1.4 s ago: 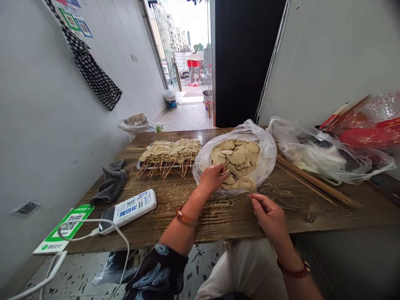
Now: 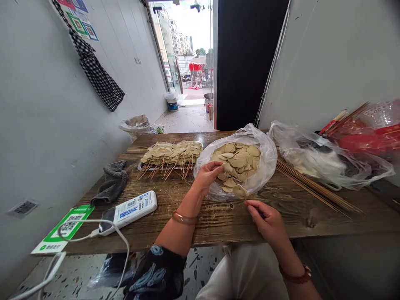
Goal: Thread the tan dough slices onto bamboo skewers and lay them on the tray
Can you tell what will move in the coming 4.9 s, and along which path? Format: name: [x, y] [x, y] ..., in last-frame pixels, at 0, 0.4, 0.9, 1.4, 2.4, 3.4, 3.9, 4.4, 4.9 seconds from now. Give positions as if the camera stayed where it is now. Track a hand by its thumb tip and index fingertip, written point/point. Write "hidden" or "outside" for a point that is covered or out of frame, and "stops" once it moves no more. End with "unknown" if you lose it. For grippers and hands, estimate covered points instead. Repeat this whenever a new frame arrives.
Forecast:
tan dough slice: [224, 169] [222, 167] [222, 164] [228, 168] [230, 172] [232, 174] [237, 177] stops
left hand: [226, 167]/[224, 166] [225, 166]/[223, 165] [225, 169]/[225, 166] [228, 171]/[231, 170] [230, 171]/[229, 170] [235, 180]/[236, 165] [242, 182]/[237, 181] [239, 176]/[239, 177] [243, 179]/[241, 176]

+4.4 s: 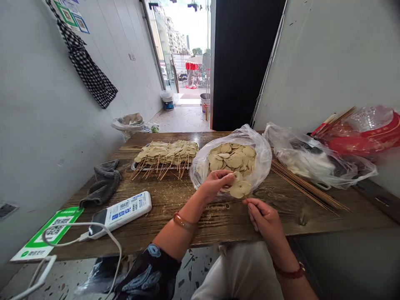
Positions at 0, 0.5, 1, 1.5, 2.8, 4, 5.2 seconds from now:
tan dough slice: [235, 178] [236, 178] [233, 176] [237, 181] [243, 180] [242, 181] [234, 185]
left hand: [235, 176]/[236, 178] [239, 179]/[237, 176] [236, 176]/[233, 172] [243, 182]/[241, 182] unknown

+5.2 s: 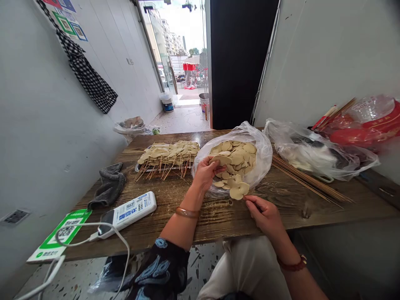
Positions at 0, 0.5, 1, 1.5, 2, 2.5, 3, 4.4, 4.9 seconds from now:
tan dough slice: [220, 160] [222, 159] [227, 163] [227, 166] [223, 166] [225, 167] [226, 165] [237, 168] [237, 169]
left hand: [221, 160]/[217, 160] [225, 163]/[219, 162] [229, 166]/[224, 166] [226, 164]/[223, 165] [222, 163]/[220, 164] [225, 165]/[223, 167] [226, 165]/[225, 167] [236, 173]/[233, 173] [233, 168]/[237, 171]

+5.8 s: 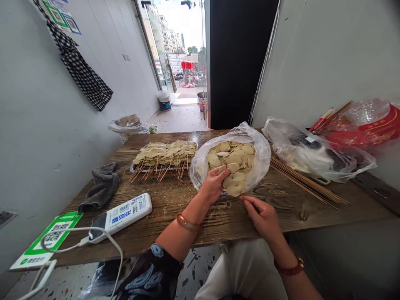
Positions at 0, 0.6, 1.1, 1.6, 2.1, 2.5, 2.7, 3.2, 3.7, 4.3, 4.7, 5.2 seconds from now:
bamboo skewer with dough slices: [236, 186] [239, 186] [245, 183] [251, 180] [252, 182] [238, 190] stops
tan dough slice: [232, 169] [236, 172] [243, 170] [249, 168] [250, 168] [232, 176] stops
tan dough slice: hidden hidden hidden [226, 178] [221, 173] [220, 165] [217, 164] [216, 162] [219, 164] [217, 164] [218, 167] [220, 165]
left hand: [233, 170]/[235, 169] [238, 173]/[239, 173] [221, 165]/[221, 165] [226, 184]/[227, 183] [222, 170]/[221, 170] [219, 165]/[216, 163] [219, 164]/[214, 163] [218, 164]/[214, 163] [222, 168]/[220, 166] [217, 164]/[215, 164] [220, 167]/[218, 166] [223, 167]/[221, 167]

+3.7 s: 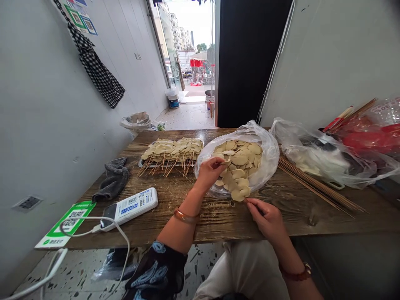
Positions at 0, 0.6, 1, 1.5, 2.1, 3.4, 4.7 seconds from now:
bamboo skewer with dough slices: [239, 188] [238, 190] [239, 190] [240, 189] [242, 188] [242, 186] [230, 178]
tan dough slice: [224, 163] [222, 162] [223, 165] [225, 164] [228, 165] [232, 166] [227, 165]
left hand: [227, 166]/[225, 164] [222, 162]/[220, 162] [225, 165]/[223, 164] [228, 165]/[226, 165] [230, 167]/[229, 161] [229, 162]/[237, 166] [229, 165]/[231, 164]
right hand: [249, 205]/[242, 202] [249, 207]/[243, 203] [249, 206]/[243, 203] [250, 205]/[244, 203] [251, 203]/[245, 201] [252, 202]/[246, 200] [237, 194]/[233, 196]

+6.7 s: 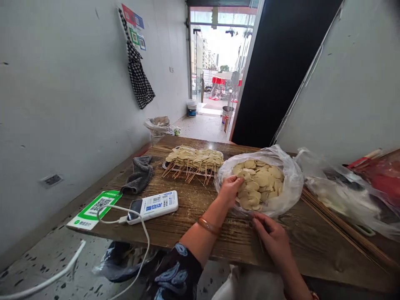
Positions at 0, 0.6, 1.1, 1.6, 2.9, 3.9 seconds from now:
bamboo skewer with dough slices: [249, 197] [216, 154] [190, 158] [184, 158] hidden hidden
right hand: [254, 220]/[251, 216] [227, 168]/[226, 171] [189, 163]/[191, 163] [187, 168]/[190, 172] [226, 174]/[225, 180] [327, 215]/[325, 216]

